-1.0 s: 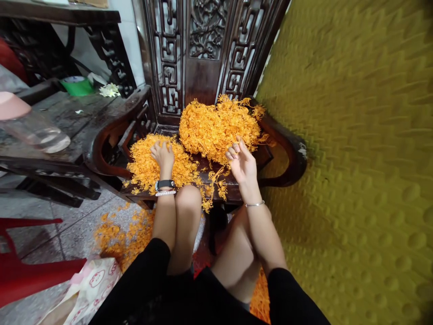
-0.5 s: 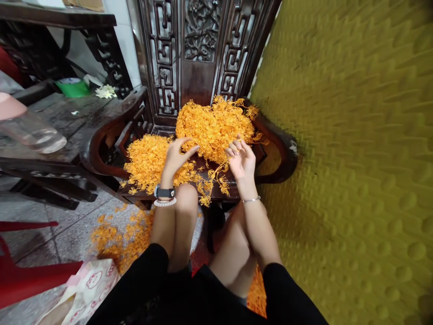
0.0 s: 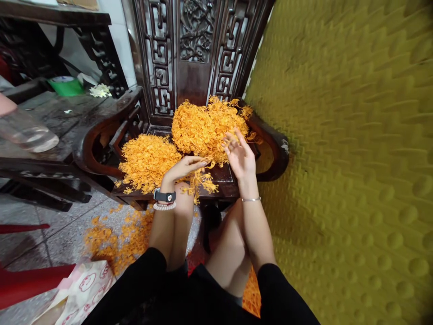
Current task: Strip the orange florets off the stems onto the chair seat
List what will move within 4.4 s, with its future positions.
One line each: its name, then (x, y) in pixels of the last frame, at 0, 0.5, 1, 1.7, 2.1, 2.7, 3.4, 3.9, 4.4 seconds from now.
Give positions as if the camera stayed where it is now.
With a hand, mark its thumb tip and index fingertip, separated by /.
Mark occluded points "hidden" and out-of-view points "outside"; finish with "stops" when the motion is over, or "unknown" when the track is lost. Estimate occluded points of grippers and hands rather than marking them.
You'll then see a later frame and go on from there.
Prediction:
orange floret sprig: (202, 181) (191, 171) (194, 168) (206, 167) (217, 195) (203, 174) (195, 181) (236, 166) (194, 172)
left hand: (207, 164)/(211, 161) (191, 143)/(198, 144) (201, 150)/(201, 160) (218, 174)/(214, 175) (209, 170)/(208, 163) (188, 145)/(190, 152) (198, 151)/(191, 161) (134, 147)/(137, 157) (162, 154)/(157, 152)
right hand: (239, 137)/(234, 132) (198, 159)/(193, 156) (204, 155)/(204, 156) (217, 144)/(216, 137) (216, 144)/(221, 157) (207, 148)/(201, 150) (197, 151)/(199, 156) (245, 134)/(245, 141) (195, 150)/(196, 152)

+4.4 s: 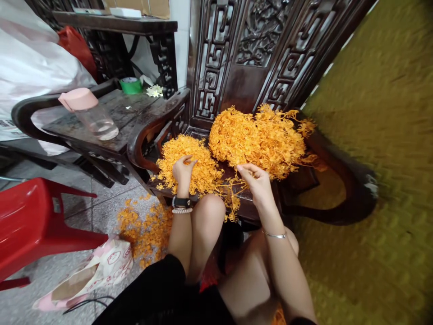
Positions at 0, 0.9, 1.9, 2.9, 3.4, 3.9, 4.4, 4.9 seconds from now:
orange floret sprig: (231, 191) (231, 194) (239, 205) (243, 208) (241, 204) (243, 200) (242, 208) (241, 200)
left hand: (197, 161)/(192, 157) (214, 154)/(219, 154) (204, 160)/(204, 153) (210, 164)/(207, 159) (226, 162)/(230, 169) (246, 170)/(247, 174) (205, 164)/(199, 160) (243, 171)/(243, 177)
right hand: (237, 167)/(238, 169) (235, 168)/(232, 170) (241, 178)/(237, 186) (243, 184)/(239, 191) (249, 174)/(241, 170) (254, 173)/(252, 162) (252, 175)/(254, 163) (260, 170)/(259, 162)

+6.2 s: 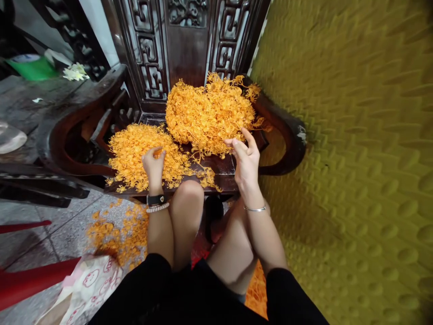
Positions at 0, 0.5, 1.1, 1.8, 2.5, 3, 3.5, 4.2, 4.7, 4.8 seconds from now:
orange floret sprig: (204, 173) (204, 171) (199, 162) (199, 167) (212, 164) (196, 173) (216, 175) (202, 180) (206, 183) (209, 184)
left hand: (165, 150)/(163, 147) (191, 157)/(192, 157) (189, 160)/(190, 158) (207, 159)/(206, 140) (203, 146)/(199, 150) (171, 139)/(185, 142) (176, 144)/(182, 157) (166, 140)/(168, 136) (174, 143)/(180, 141) (176, 145)/(179, 137)
right hand: (235, 138)/(239, 127) (203, 157)/(208, 158) (212, 148)/(208, 151) (201, 157)/(196, 147) (208, 156)/(201, 153) (190, 163)/(188, 175) (228, 141)/(220, 164) (211, 145)/(202, 148) (212, 149)/(202, 156) (215, 148)/(206, 154)

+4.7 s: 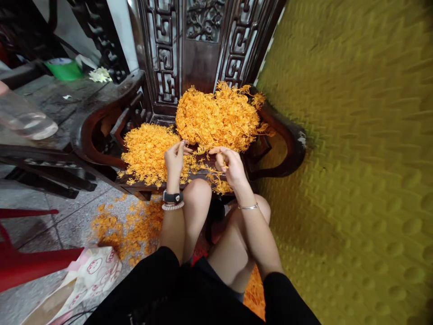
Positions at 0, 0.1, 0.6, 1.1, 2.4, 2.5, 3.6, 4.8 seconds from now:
orange floret sprig: (215, 174) (218, 176) (215, 174) (217, 175) (226, 164) (219, 180) hidden hidden
orange floret sprig: hidden hidden hidden hidden hidden hidden (259, 144) (242, 149)
left hand: (185, 141)/(190, 141) (188, 143)/(190, 136) (182, 138)/(189, 141) (169, 145)/(176, 148) (202, 142)/(209, 146) (203, 144)/(210, 146) (156, 142)/(160, 150) (199, 139)/(206, 147)
right hand: (220, 147)/(211, 153) (224, 146)/(215, 152) (204, 161)/(197, 173) (231, 141)/(222, 139) (253, 148)/(222, 157) (246, 146)/(222, 152) (237, 144)/(237, 156) (219, 147)/(221, 155)

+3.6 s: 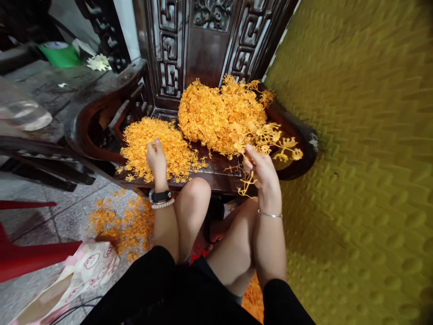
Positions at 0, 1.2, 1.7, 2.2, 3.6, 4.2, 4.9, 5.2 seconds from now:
orange floret sprig: (269, 144) (249, 149) hidden hidden (253, 219) (226, 170) (208, 177) (234, 167)
left hand: (157, 137)/(160, 146) (203, 136)/(209, 145) (187, 134)/(193, 147) (187, 151)/(183, 143) (172, 134)/(179, 141) (177, 133)/(188, 133) (183, 134)/(184, 152) (184, 143)/(183, 143)
right hand: (244, 144)/(243, 156) (225, 146)/(226, 154) unknown

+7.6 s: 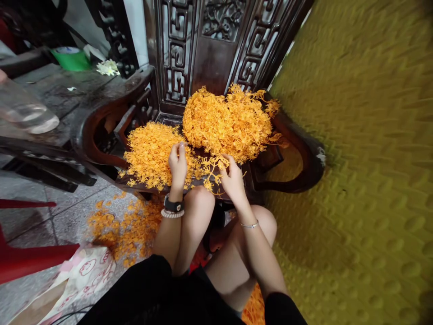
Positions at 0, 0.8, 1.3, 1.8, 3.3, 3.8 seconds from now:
orange floret sprig: (212, 170) (220, 174) (225, 183) (226, 184) (217, 178) (206, 170)
left hand: (183, 145)/(189, 145) (222, 168)/(225, 161) (231, 168)/(233, 173) (230, 171)/(226, 179) (199, 155)/(211, 159) (179, 152)/(181, 148)
right hand: (221, 164)/(218, 155) (233, 165)/(227, 155) (230, 163)/(233, 165) (233, 155)/(241, 159) (238, 140)/(232, 160) (232, 144)/(225, 163)

